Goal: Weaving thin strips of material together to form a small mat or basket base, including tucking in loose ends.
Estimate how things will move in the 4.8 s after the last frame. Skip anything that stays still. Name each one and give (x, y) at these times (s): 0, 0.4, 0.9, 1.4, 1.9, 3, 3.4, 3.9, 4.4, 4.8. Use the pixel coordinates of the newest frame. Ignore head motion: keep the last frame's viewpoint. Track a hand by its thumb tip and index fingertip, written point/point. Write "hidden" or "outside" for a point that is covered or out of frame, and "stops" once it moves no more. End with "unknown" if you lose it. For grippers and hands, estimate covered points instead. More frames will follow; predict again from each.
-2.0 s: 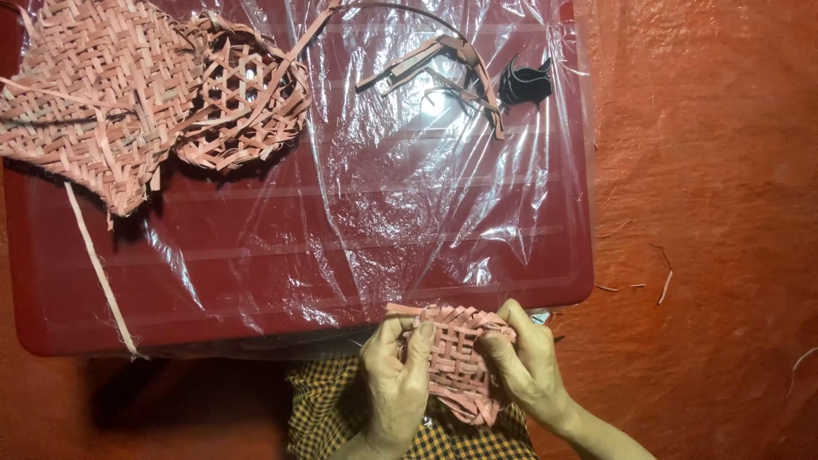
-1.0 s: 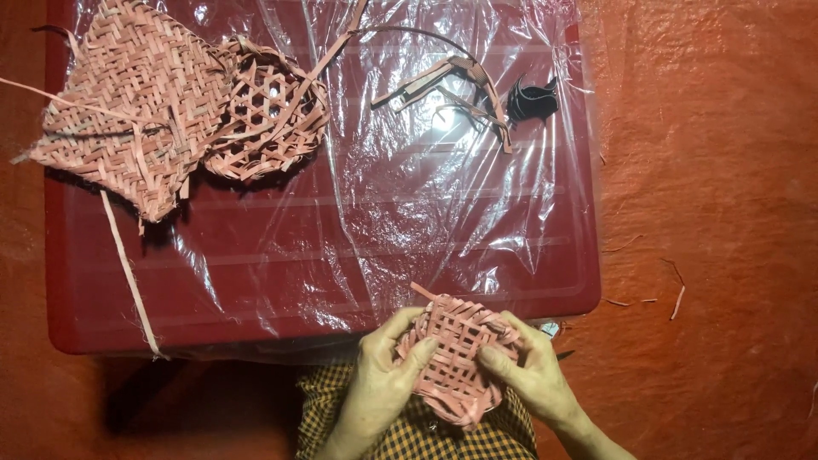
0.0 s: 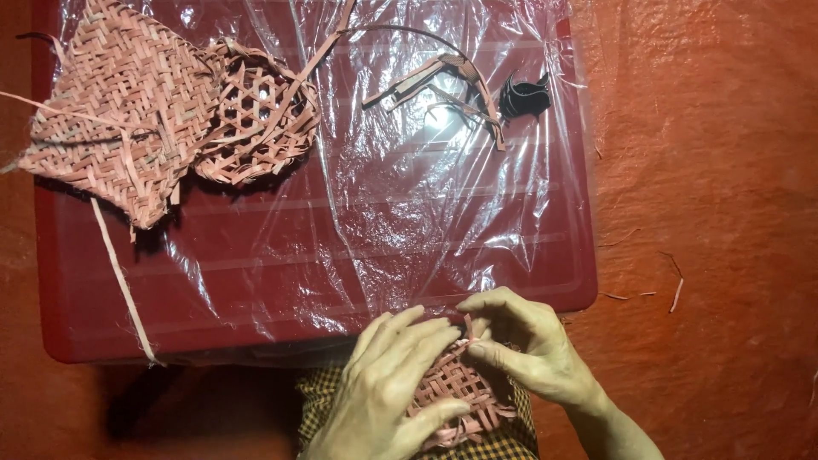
small square pink open-weave mat: (455, 394) (456, 416) (462, 430) (464, 435) (458, 435) (412, 308) (418, 321) (432, 316) (430, 300) (430, 311)
left hand: (472, 406)/(453, 327) (450, 361)/(456, 350) (463, 377)/(467, 378) (464, 388)/(468, 399) (477, 418)/(480, 386) (431, 343)/(421, 319) (436, 358)/(417, 329) (442, 346)/(404, 292) (433, 332)/(414, 294) (435, 341)/(392, 297)
right hand: (467, 348)/(460, 311) (480, 344)/(462, 342) (494, 370)/(478, 377) (496, 393)/(499, 390) (493, 405)/(500, 387) (515, 349)/(510, 339) (489, 368)/(488, 364) (482, 359)/(490, 361) (473, 350)/(482, 354) (469, 351)/(479, 354)

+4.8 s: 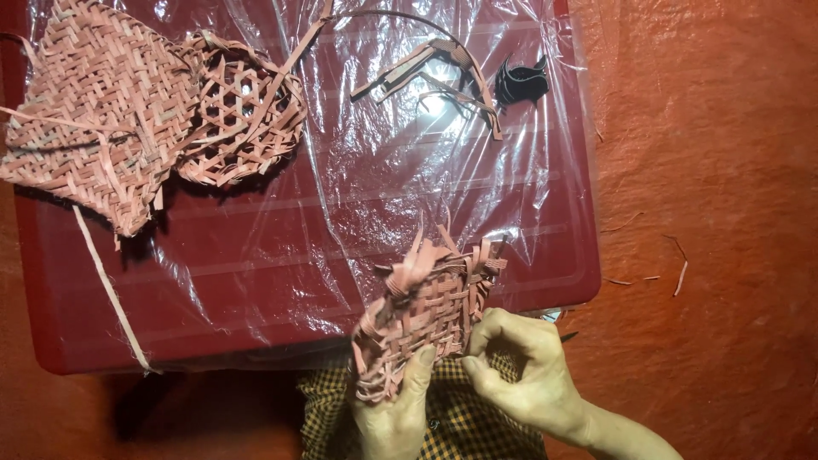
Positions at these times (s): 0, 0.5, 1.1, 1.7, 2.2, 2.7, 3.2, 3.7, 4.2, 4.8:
small square pink open-weave mat: (424, 317) (437, 336) (402, 262) (382, 213) (389, 236) (362, 244) (373, 243) (384, 243) (358, 238) (413, 268)
left hand: (430, 348)/(384, 304) (440, 360)/(435, 333) (410, 304)/(392, 261) (396, 254)/(384, 310) (402, 280)/(412, 273) (378, 286)/(361, 253) (390, 296)/(400, 341) (399, 298)/(397, 360) (375, 286)/(385, 309) (422, 314)/(408, 291)
right hand: (466, 357)/(476, 361) (461, 345)/(472, 356) (463, 319)/(470, 285) (435, 268)/(423, 270) (464, 300)/(425, 276) (474, 326)/(438, 281) (479, 358)/(474, 343) (470, 348)/(461, 337) (569, 387)/(524, 411) (505, 390)/(514, 328)

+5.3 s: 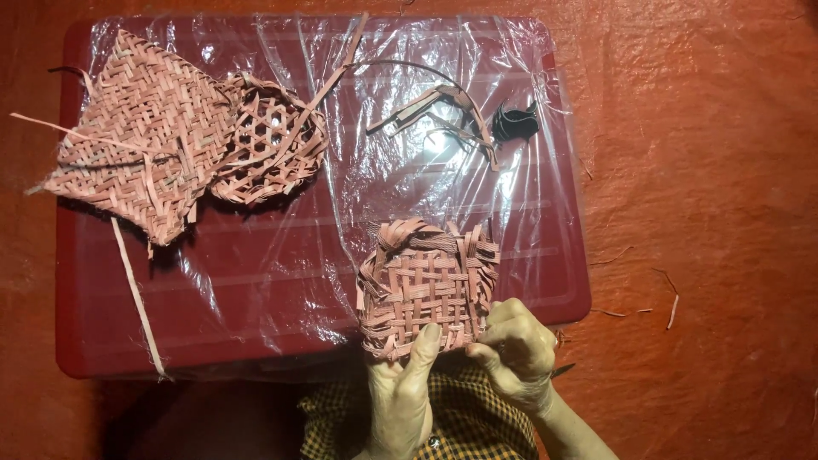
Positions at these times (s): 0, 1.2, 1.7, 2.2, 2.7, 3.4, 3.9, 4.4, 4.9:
small square pink open-weave mat: (427, 290) (428, 296) (408, 289) (451, 329) (442, 348) (448, 350) (463, 335) (446, 340) (436, 273)
left hand: (439, 331)/(416, 295) (438, 334)/(417, 303) (424, 319)/(438, 342) (346, 351)/(353, 297) (418, 322)/(415, 321) (425, 317)/(422, 290) (371, 331)/(381, 273) (434, 328)/(426, 311) (405, 294)/(410, 277)
right hand: (470, 349)/(485, 342) (473, 343)/(465, 351) (492, 332)/(464, 318) (498, 322)/(486, 321) (481, 356)/(466, 308) (467, 341)/(447, 318) (488, 320)/(469, 314) (485, 348)/(458, 285) (456, 289)/(459, 250)

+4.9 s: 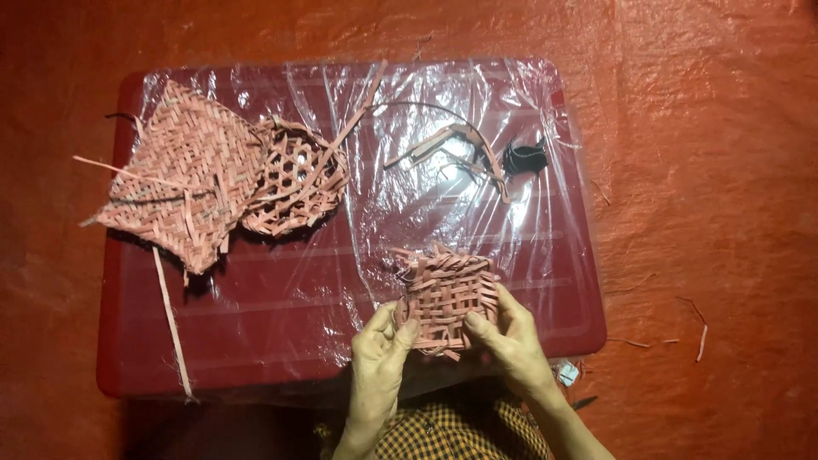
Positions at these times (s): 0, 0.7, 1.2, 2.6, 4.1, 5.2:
small square pink open-weave mat: (449, 302) (427, 292) (447, 326) (444, 398) (454, 417) (445, 420)
left hand: (419, 322)/(424, 305) (428, 307)/(411, 257) (437, 347)/(430, 373) (433, 375)/(430, 335) (450, 395)/(466, 385) (446, 392)/(464, 380)
right hand: (468, 318)/(471, 278) (449, 301)/(466, 252) (551, 346)/(516, 254) (482, 388)/(461, 372) (479, 396)/(505, 396) (459, 409)/(491, 399)

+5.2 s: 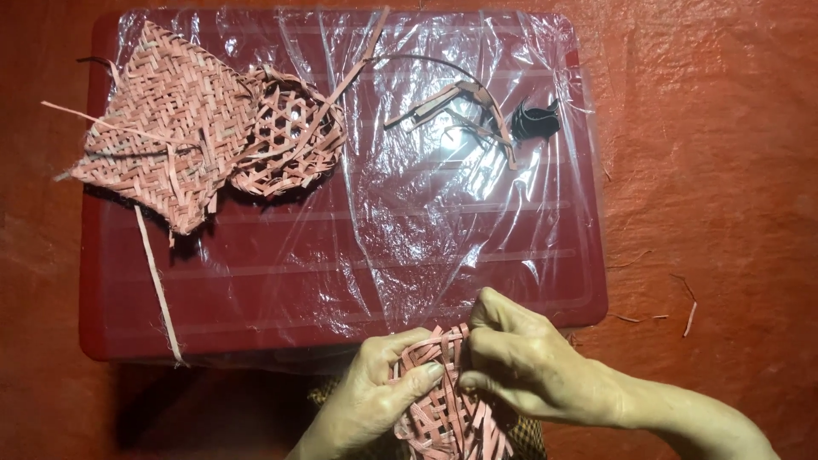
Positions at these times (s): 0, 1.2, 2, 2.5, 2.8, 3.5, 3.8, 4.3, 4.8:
small square pink open-weave mat: (445, 394) (450, 397) (451, 395) (450, 395) (454, 394) (455, 395) (456, 396) (466, 396) (459, 389)
right hand: (460, 383)/(493, 373) (483, 394)/(484, 379) (480, 396)/(498, 382) (467, 388)/(514, 379) (477, 384)/(517, 378) (463, 378)/(500, 374) (478, 393)/(500, 377) (503, 405)/(482, 322) (459, 385)/(486, 372)

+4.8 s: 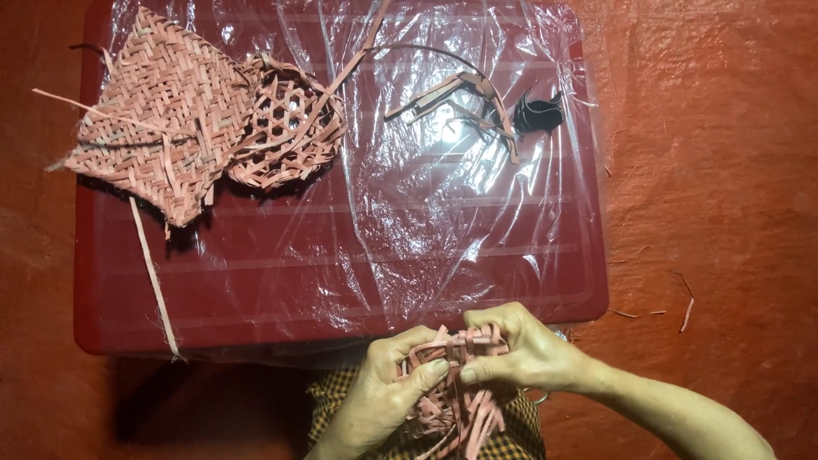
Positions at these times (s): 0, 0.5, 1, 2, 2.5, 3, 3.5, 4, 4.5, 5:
small square pink open-weave mat: (458, 383) (462, 376) (460, 349) (432, 315) (430, 320) (438, 329) (439, 330) (436, 333) (444, 347) (446, 353)
left hand: (453, 362)/(463, 346) (455, 346)/(460, 342) (437, 313)/(437, 334) (392, 298)/(395, 316) (395, 307)/(395, 324) (405, 308)/(408, 318) (407, 302)/(423, 316) (433, 320)/(428, 315) (421, 311)/(425, 329) (428, 315)/(435, 330)
right hand: (458, 379)/(485, 366) (463, 352)/(469, 364) (461, 336)/(454, 341) (500, 287)/(499, 299) (550, 327)/(508, 322) (525, 333)/(519, 312) (466, 399)/(451, 376) (495, 346)/(462, 361) (496, 376)/(479, 353) (506, 375)/(504, 377)

